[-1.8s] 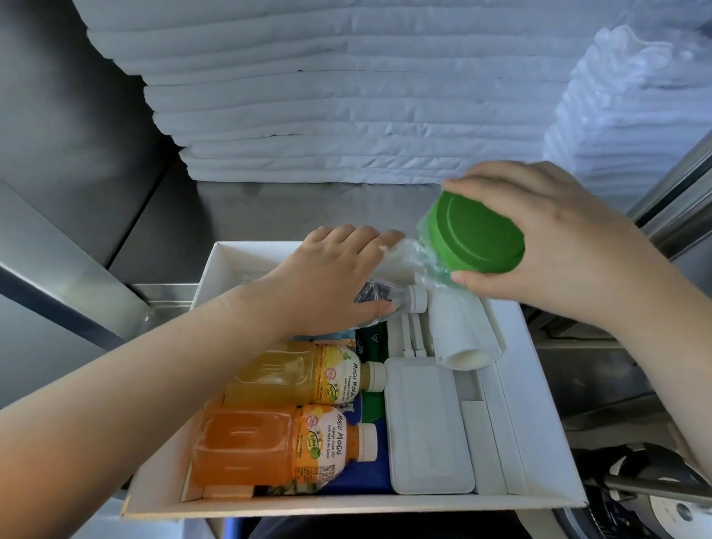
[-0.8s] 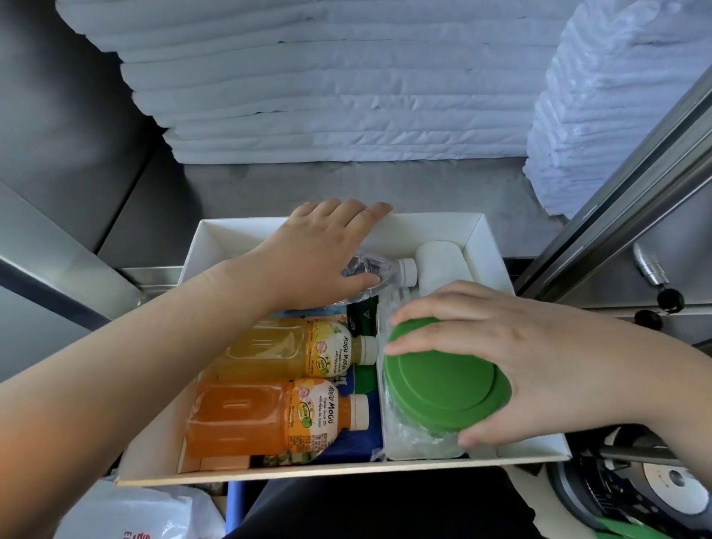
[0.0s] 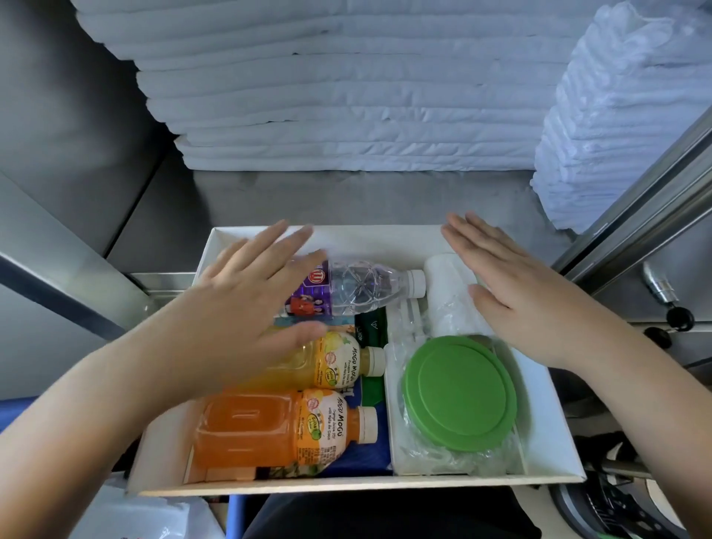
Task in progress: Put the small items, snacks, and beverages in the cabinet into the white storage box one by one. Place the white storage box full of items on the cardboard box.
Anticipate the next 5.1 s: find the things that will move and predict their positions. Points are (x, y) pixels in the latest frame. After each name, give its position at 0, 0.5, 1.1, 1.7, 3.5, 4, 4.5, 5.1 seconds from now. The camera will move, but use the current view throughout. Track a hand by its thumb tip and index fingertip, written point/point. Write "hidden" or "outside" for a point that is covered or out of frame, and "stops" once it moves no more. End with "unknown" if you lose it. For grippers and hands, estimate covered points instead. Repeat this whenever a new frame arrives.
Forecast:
clear jar with green lid: (458, 396) (460, 394) (458, 391) (470, 428) hidden hidden hidden hidden
white storage box: (356, 358) (357, 360) (374, 385) (386, 432) hidden hidden hidden hidden
left hand: (325, 320)/(325, 242) (216, 314)/(240, 252) (231, 383)/(251, 323) (272, 478)/(201, 482) unknown
right hand: (466, 280)/(444, 221) (498, 274)/(447, 212) (498, 263)/(438, 206) (543, 414)/(492, 399) unknown

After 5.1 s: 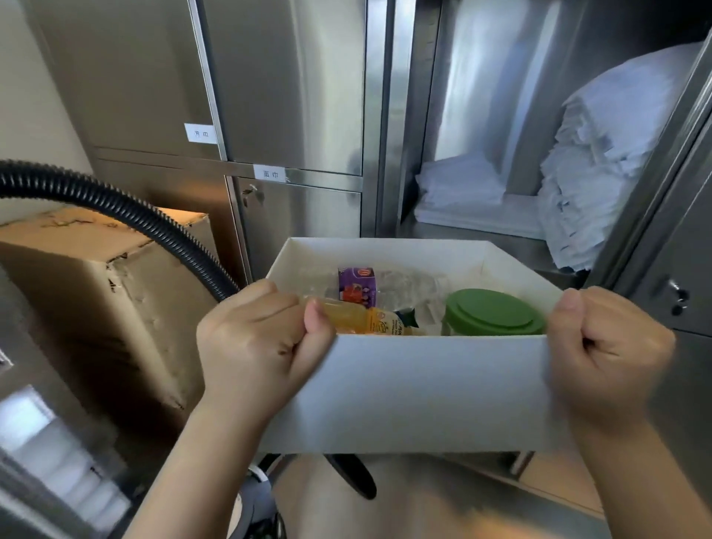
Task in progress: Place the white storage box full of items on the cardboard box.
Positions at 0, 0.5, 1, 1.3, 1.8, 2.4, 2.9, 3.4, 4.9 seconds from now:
clear jar with green lid: (492, 316) (404, 202) (333, 166) (306, 153) (252, 142) (186, 162) (171, 171) (155, 173) (94, 166)
white storage box: (412, 347) (361, 224) (308, 186) (290, 173) (239, 162) (174, 181) (154, 189) (138, 193) (77, 186)
left hand: (303, 284)/(294, 345) (299, 181)/(292, 224) (257, 153)/(257, 188) (242, 140)/(247, 173) (180, 129)/(185, 161) (112, 163)/(118, 192) (110, 185)/(89, 183) (115, 192)/(83, 190) (52, 187)/(32, 186)
right hand: (575, 281)/(562, 348) (444, 186)/(445, 228) (354, 154)/(360, 185) (317, 140)/(325, 168) (261, 130)/(271, 154) (195, 149)/(204, 172) (185, 170)/(181, 170) (164, 194)/(163, 174) (103, 187)/(103, 169)

